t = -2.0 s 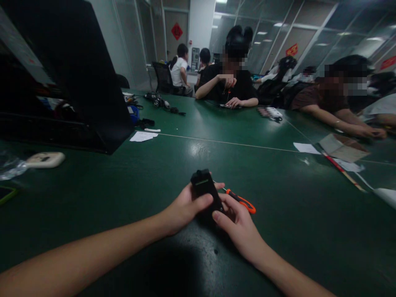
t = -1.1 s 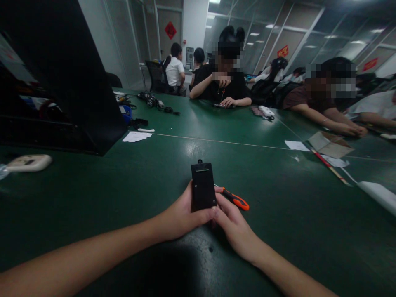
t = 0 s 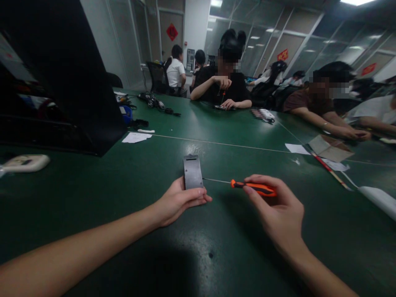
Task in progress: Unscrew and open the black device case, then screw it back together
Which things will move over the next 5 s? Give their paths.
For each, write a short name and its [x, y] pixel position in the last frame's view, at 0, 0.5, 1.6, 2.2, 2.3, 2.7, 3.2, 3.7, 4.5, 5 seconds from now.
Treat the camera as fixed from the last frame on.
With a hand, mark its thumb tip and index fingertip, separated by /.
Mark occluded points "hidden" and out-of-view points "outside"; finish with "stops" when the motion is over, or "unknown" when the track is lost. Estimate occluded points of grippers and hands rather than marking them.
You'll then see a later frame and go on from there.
black device case with green circuit board: [192, 175] [192, 173] [188, 167] [190, 169] [191, 170] [190, 168] [188, 167] [190, 169] stops
flat black case cover: [194, 175] [194, 173] [190, 167] [191, 169] [193, 170] [191, 168] [189, 167] [192, 169] stops
orange and black screwdriver: [244, 186] [248, 200] [227, 176] [222, 164] [219, 167] [221, 167] [220, 167] [223, 160] [217, 161] [220, 162]
left hand: [207, 190]/[201, 181] [207, 190]/[201, 180] [202, 179]/[194, 177] [202, 183]/[195, 177] [202, 185]/[195, 180] [201, 183]/[196, 178] [199, 181]/[194, 178] [202, 184]/[196, 178] stops
right hand: [247, 187]/[251, 181] [248, 205]/[253, 200] [228, 177]/[220, 173] [218, 164]/[211, 158] [217, 167]/[203, 150] [221, 171]/[209, 153] [223, 173]/[211, 153] [220, 156]/[223, 156] [214, 166]/[210, 151] [216, 162]/[215, 133]

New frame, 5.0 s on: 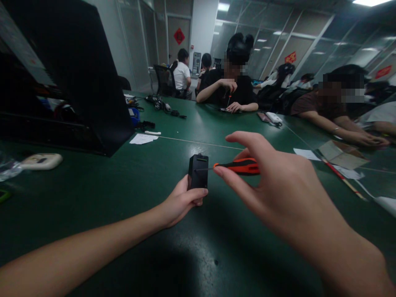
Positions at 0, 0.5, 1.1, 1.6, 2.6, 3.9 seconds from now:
orange and black screwdriver: [229, 167] [230, 170] [233, 170] [229, 169] [229, 173] [216, 172]
left hand: [211, 191]/[204, 181] [211, 192]/[204, 182] [210, 193]/[205, 181] [210, 192]/[205, 181] [209, 189]/[205, 181] [200, 179]/[193, 161]
right hand: [226, 168]/[225, 139] [236, 174]/[220, 136] [224, 167]/[224, 139] [223, 170]/[220, 139] [225, 174]/[218, 167] [206, 191]/[214, 187]

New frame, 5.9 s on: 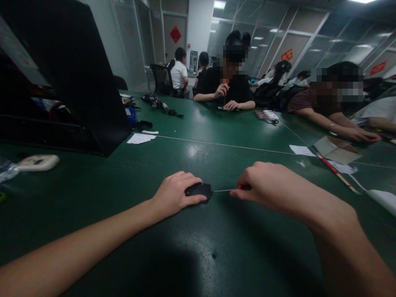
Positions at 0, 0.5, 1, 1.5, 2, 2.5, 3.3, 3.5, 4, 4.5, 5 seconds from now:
flat black case cover: [197, 190] [198, 191] [198, 191] [197, 190] [198, 191] [194, 190] [195, 191] [195, 190] [196, 190] [189, 160] [175, 155]
orange and black screwdriver: [239, 188] [237, 193] [240, 190] [224, 195] [220, 181] [217, 180] [216, 180] [213, 180] [214, 180] [224, 179] [245, 212]
left hand: [205, 198]/[202, 185] [204, 197]/[201, 185] [204, 197]/[202, 185] [204, 197]/[202, 184] [205, 199]/[204, 185] [194, 199]/[200, 183] [196, 201]/[201, 180] [196, 200]/[201, 181] [196, 200]/[201, 181] [186, 164]/[192, 163] [175, 149]/[184, 154]
right hand: [234, 192]/[245, 196] [234, 193]/[242, 201] [233, 197]/[241, 203] [220, 197]/[221, 204] [215, 190]/[206, 186] [213, 187]/[200, 184] [213, 186]/[201, 183] [211, 186]/[199, 184] [213, 184]/[204, 185] [221, 186]/[221, 185] [207, 201]/[211, 177]

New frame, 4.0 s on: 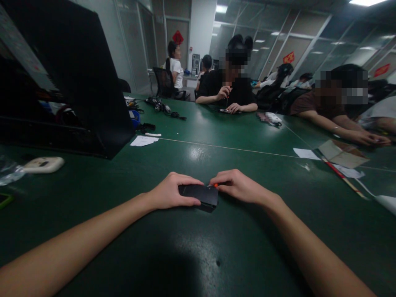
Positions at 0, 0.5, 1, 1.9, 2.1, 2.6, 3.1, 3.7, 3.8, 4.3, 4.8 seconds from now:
black device case with green circuit board: [199, 198] [197, 197] [197, 197] [201, 195] [218, 192] [220, 182] [216, 186] [210, 190] [210, 189] [208, 205] [207, 222]
flat black case cover: [199, 194] [193, 164] [179, 159] [183, 169] [186, 171] [193, 180] [196, 183] [200, 187] [200, 185] [200, 207] [207, 225]
orange and black screwdriver: [218, 185] [228, 183] [249, 214] stops
left hand: [200, 204]/[205, 185] [190, 168]/[195, 166] [179, 152]/[187, 158] [178, 163]/[192, 167] [180, 165]/[195, 170] [190, 173]/[201, 178] [198, 183]/[204, 179] [202, 195]/[202, 179] [203, 196]/[203, 179] [211, 220]/[208, 178] [211, 221]/[211, 195]
right hand: [217, 188]/[207, 189] [225, 190]/[224, 189] [211, 205]/[215, 181] [205, 197]/[207, 183] [225, 179]/[211, 179] [229, 180]/[218, 173] [216, 190]/[226, 163] [203, 200]/[221, 166] [203, 201]/[220, 166] [205, 216]/[203, 191] [208, 204]/[195, 205]

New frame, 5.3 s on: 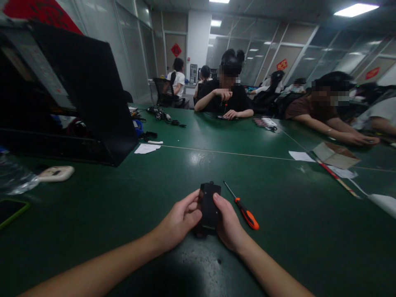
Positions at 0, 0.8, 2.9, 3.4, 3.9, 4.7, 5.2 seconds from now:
black device case with green circuit board: [209, 209] [210, 196] [196, 201] [193, 198] [194, 197] [191, 194] [190, 193]
flat black case cover: [210, 209] [208, 198] [196, 200] [194, 197] [194, 196] [192, 194] [192, 193]
orange and black screwdriver: [244, 210] [244, 210] [244, 210] [244, 210] [244, 210] [227, 207] [222, 212]
left hand: [207, 212]/[209, 191] [199, 202]/[195, 179] [201, 192]/[200, 190] [200, 189]/[200, 187] [202, 188]/[201, 187] [197, 187]/[196, 183] [196, 187]/[196, 182]
right hand: [212, 193]/[198, 195] [215, 189]/[207, 187] outside unknown

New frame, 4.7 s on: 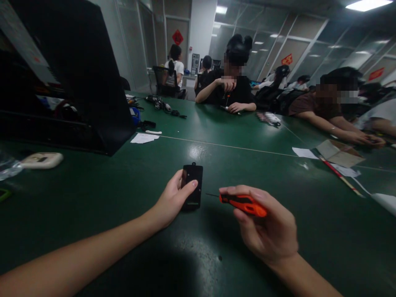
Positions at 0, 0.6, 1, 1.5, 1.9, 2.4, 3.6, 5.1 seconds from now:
black device case with green circuit board: [192, 186] [191, 186] [191, 190] [193, 192] [192, 193] [193, 194] [190, 191] [191, 189]
flat black case cover: [193, 186] [193, 186] [193, 190] [195, 192] [194, 193] [195, 194] [192, 192] [193, 192]
orange and black screwdriver: [238, 202] [236, 204] [225, 206] [222, 207] [230, 207] [234, 208] [221, 203] [237, 220]
left hand: [199, 180]/[198, 175] [198, 179]/[197, 174] [198, 183]/[198, 176] [200, 186]/[199, 180] [199, 187]/[198, 180] [200, 188]/[198, 181] [195, 185]/[194, 180] [196, 188]/[193, 177]
right hand: [234, 208]/[244, 190] [233, 213]/[234, 205] [237, 216]/[212, 201] [237, 219]/[219, 214] [241, 214]/[220, 204] [236, 212]/[222, 208] [231, 222]/[219, 216] [233, 220]/[228, 213]

